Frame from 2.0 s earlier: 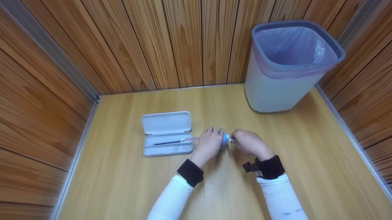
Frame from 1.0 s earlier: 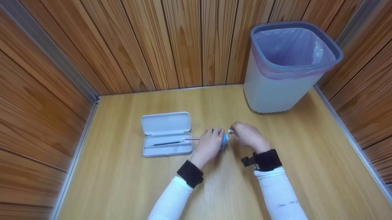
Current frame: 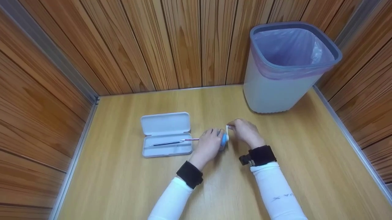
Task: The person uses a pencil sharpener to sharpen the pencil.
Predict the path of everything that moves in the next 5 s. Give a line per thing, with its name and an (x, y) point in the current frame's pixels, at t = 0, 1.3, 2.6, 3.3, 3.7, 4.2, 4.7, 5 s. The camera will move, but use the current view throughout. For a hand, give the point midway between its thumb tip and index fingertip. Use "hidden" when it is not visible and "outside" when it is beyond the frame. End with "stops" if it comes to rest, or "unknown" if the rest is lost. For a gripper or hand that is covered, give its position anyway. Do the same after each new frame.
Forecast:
right hand: (231, 127) (230, 133) (233, 145) (232, 150) (233, 151) (232, 151) (235, 151) (234, 147)

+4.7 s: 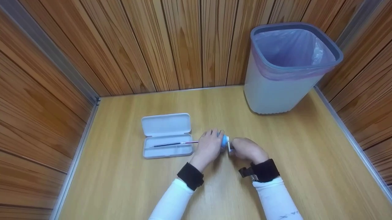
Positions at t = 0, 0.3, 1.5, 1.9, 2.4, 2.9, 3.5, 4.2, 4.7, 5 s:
right hand: (236, 152) (235, 149) (234, 141) (233, 138) (233, 133) (232, 130) (232, 129) (231, 130) (231, 134) (231, 136)

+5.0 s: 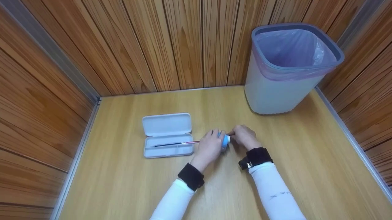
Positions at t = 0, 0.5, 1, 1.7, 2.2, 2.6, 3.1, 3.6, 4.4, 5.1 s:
right hand: (232, 136) (233, 143) (232, 148) (233, 151) (235, 153) (236, 152) (235, 150) (234, 145) (234, 138) (233, 132)

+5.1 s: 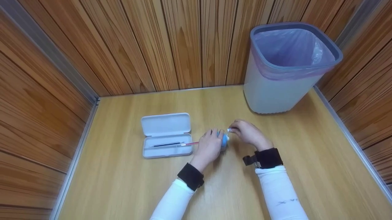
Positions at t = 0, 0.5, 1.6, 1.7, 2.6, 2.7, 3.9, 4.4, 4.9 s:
right hand: (232, 131) (232, 129) (231, 128) (231, 129) (230, 132) (230, 133) (231, 149) (232, 153) (233, 153)

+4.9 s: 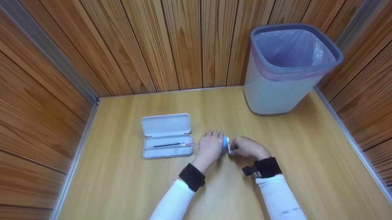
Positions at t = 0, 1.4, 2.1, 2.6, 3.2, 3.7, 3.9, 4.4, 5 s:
right hand: (233, 153) (235, 145) (234, 138) (233, 134) (232, 130) (230, 130) (231, 131) (230, 137) (233, 144)

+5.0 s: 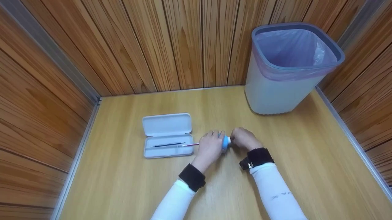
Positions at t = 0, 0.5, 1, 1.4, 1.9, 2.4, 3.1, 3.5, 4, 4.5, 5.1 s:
right hand: (234, 144) (234, 149) (234, 154) (235, 153) (237, 147) (236, 143) (234, 132) (232, 131) (231, 134) (234, 146) (233, 150)

